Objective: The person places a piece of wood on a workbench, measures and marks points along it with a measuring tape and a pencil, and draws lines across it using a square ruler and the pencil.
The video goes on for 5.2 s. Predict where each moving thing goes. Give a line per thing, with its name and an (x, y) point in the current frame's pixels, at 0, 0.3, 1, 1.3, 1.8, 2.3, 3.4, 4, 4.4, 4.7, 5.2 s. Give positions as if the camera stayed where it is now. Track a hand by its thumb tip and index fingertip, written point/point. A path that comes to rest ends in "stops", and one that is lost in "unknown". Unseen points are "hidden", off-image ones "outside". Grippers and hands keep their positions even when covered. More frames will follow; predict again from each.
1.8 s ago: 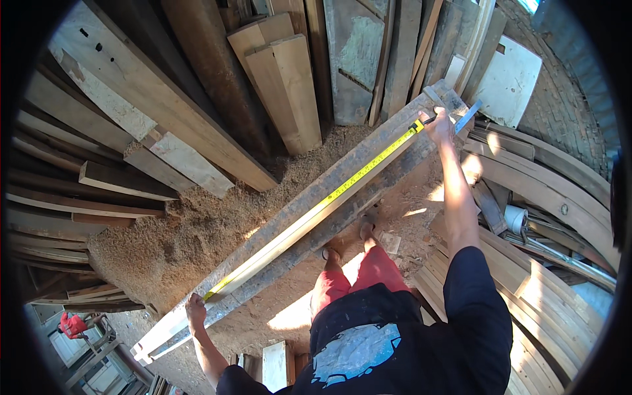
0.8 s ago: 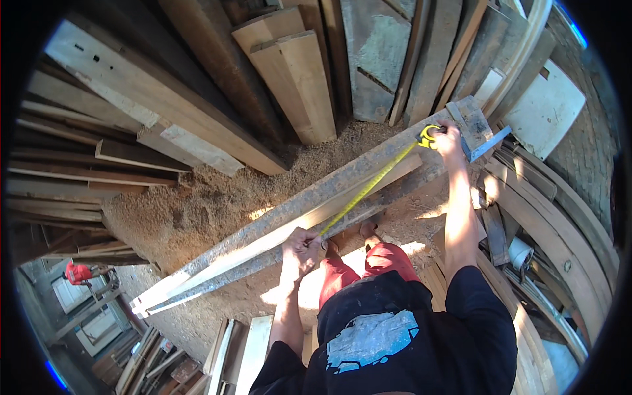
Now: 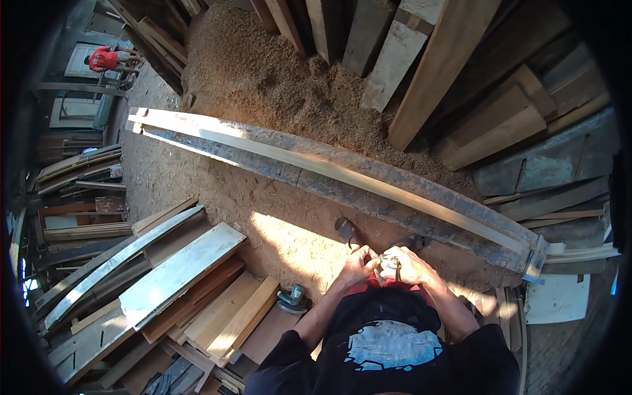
yellow tape measure: (386, 264) (337, 257) (417, 258) (511, 273) (527, 252) (524, 263) stops
metal square ruler: (532, 276) (532, 276) (532, 276) (532, 276) (532, 276) (536, 278) (467, 296) (290, 231) (277, 225) (265, 203) (296, 153)
black pencil: (398, 271) (359, 266) hidden hidden hidden hidden hidden (368, 229) (363, 229) (338, 220) (321, 201)
long pale wood strip: (331, 170) (331, 170) (331, 170) (388, 193) (394, 202) (383, 202) (361, 182) (286, 155) stops
left hand: (379, 260)/(375, 260) (346, 257)/(344, 257) (338, 210)/(334, 183) (372, 196)/(381, 175) (370, 195)/(377, 183) (365, 195)/(371, 183) (397, 205)/(402, 188) (338, 248)/(344, 238) (336, 235)/(331, 234) (327, 219)/(317, 217) (270, 155)/(269, 141)
right hand: (383, 275)/(387, 255) (351, 269)/(357, 255) (414, 259)/(425, 257) (496, 267)/(503, 272) (502, 249)/(512, 250) (519, 265)/(520, 265) (460, 295)/(467, 298) (361, 246)/(361, 248) (357, 239)/(361, 243) (330, 226)/(333, 226) (307, 200)/(313, 205)

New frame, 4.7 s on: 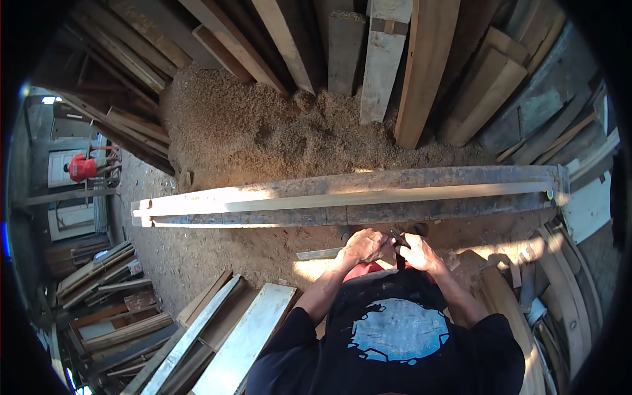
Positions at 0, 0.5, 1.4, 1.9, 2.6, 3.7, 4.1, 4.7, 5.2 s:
metal square ruler: (331, 254) (340, 195) (380, 189) (402, 185) (415, 171) stops
black pencil: (400, 240) (377, 229) (391, 229) (404, 225) (417, 216) (423, 216) (424, 217) (448, 239) (444, 233)
long pale wood strip: (336, 199) (336, 199) (390, 199) (401, 195) (403, 196) (406, 196) (406, 195) (405, 203) (406, 205)
left hand: (390, 243)/(378, 245) (316, 206)/(310, 193) (353, 210)/(352, 194) (387, 208)/(385, 188) (396, 229)/(411, 199) (401, 222)/(416, 206) stops
right hand: (396, 248)/(397, 247) (364, 234)/(370, 236) (379, 226)/(385, 230) (395, 226)/(398, 229) (403, 218)/(405, 219) (409, 215)/(409, 211) (408, 214)/(410, 212) (447, 231)/(439, 227) (439, 227)/(440, 220)

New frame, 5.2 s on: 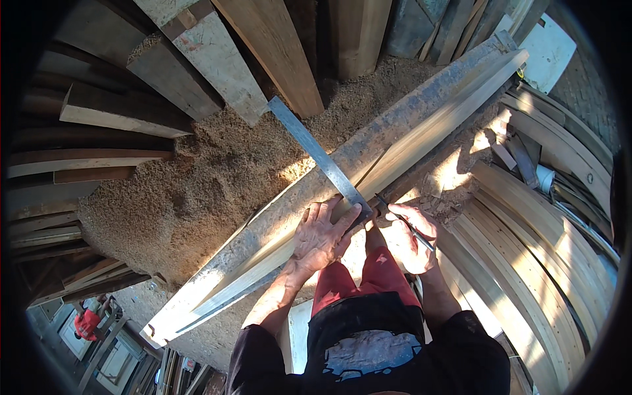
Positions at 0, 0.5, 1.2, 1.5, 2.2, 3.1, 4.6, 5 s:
metal square ruler: (326, 163) (326, 164) (328, 166) (328, 166) (325, 168) (329, 165) (339, 177) (406, 164)
black pencil: (407, 224) (390, 224) (391, 215) (394, 209) (403, 212) (382, 202) (383, 208) (402, 204)
left hand: (349, 235)/(358, 208) (350, 235)/(359, 208) (350, 234)/(357, 207) (349, 235)/(357, 208) (347, 238)/(351, 212) (350, 234)/(357, 207) (346, 234)/(355, 206) (347, 222)/(316, 185)
right hand: (396, 221)/(393, 210) (376, 215)/(373, 200) (377, 210)/(375, 195) (381, 208)/(380, 192) (391, 209)/(390, 198) (367, 205)/(365, 207) (384, 219)/(383, 217) (393, 195)/(387, 198)

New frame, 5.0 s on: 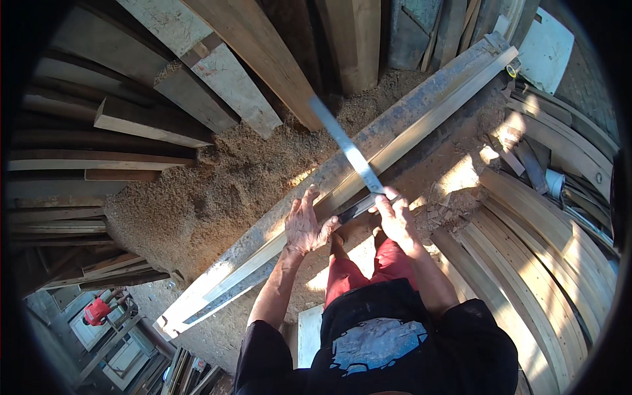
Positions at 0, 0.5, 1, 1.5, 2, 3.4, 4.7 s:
yellow tape measure: (512, 70) (512, 70) (512, 70) (512, 70) (512, 70) (407, 203) (438, 108)
metal square ruler: (357, 160) (434, 127) (492, 98) (524, 71) (495, 45) (490, 35) (490, 35)
black pencil: (387, 203) (442, 179) (490, 148) (531, 101) (518, 67) hidden (475, 91)
long pale wood strip: (334, 198) (336, 195) (385, 157) (416, 126) (414, 130) (349, 195) (349, 195)
left hand: (338, 220)/(312, 187) (332, 211)/(318, 200) (344, 205)/(334, 182) (384, 168)/(369, 154) (376, 176)/(363, 162) (401, 213)/(383, 202) (311, 209)/(309, 206)
right hand: (378, 196)/(374, 198) (437, 163)/(433, 158) (487, 134)/(484, 128) (529, 99)/(529, 95) (516, 66)/(514, 62) (413, 212)/(406, 204) (434, 111)/(435, 97)

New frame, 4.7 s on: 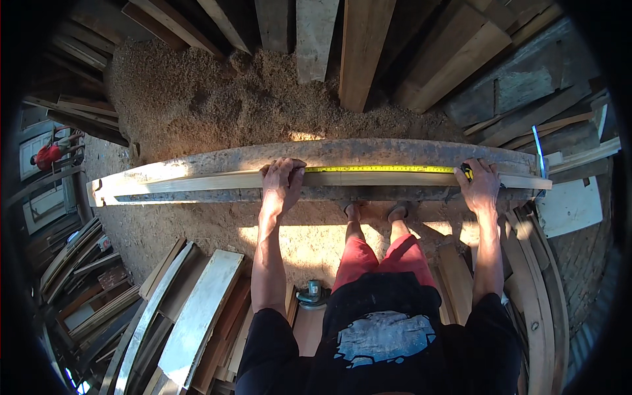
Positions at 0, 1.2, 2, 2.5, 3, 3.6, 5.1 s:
yellow tape measure: (465, 173) (466, 172) (466, 172) (467, 173) (513, 178) (539, 182) (543, 181)
black pencil: (500, 185) hidden hidden hidden (491, 195) (520, 198) (526, 197)
left hand: (301, 171)/(301, 167) (310, 173)/(308, 169) (310, 173)/(308, 170) (308, 173)/(307, 170) (279, 174)/(277, 172) (259, 175)/(258, 174) (255, 174)/(252, 175)

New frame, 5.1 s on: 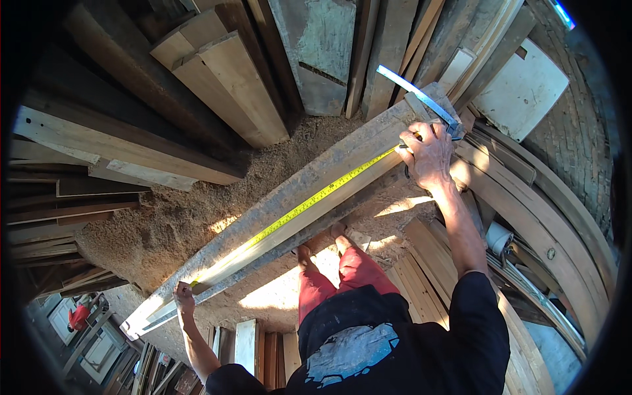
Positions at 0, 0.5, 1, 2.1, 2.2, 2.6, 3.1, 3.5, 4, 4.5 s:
yellow tape measure: (404, 146) (405, 147) (434, 128) (446, 121) (446, 121) (458, 114) (407, 148) (295, 234) (275, 244) (272, 244)
black pencil: (407, 171) (407, 171) hidden (449, 108) (448, 108) (408, 124) (266, 232) (244, 250) (228, 261) (223, 266)
left hand: (188, 287)/(187, 287) (188, 287)/(188, 287) (187, 287)/(187, 287) (190, 285)/(189, 285) (190, 284)/(190, 284) (196, 282)/(195, 284) (203, 278)/(202, 277) (204, 276)/(203, 274) (195, 283)/(194, 282) (192, 285)/(192, 283)
right hand: (401, 151)/(403, 137) (402, 152)/(404, 138) (426, 135)/(433, 113) (442, 120)/(440, 108) (446, 122)/(443, 112) (403, 127)/(405, 117) (261, 238)/(259, 224) (244, 252)/(240, 248) (233, 261)/(224, 259) (227, 265)/(219, 264)

